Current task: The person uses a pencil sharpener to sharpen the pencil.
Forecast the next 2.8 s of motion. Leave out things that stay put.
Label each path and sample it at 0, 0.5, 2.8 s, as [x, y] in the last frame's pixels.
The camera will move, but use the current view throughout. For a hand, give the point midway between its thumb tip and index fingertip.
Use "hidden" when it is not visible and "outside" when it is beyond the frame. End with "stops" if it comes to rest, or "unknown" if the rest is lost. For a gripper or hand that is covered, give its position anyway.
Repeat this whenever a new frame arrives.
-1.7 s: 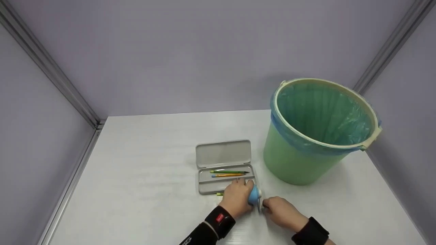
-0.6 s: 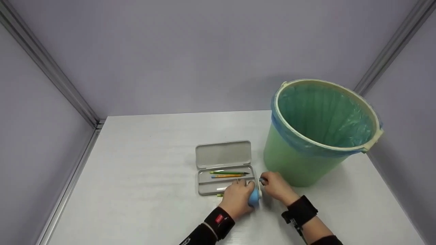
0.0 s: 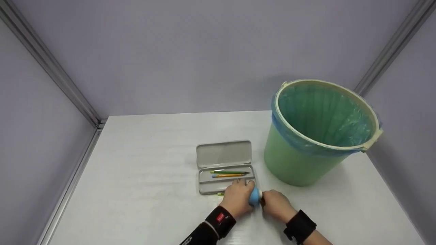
right hand: [265, 202] [268, 211] [269, 204]

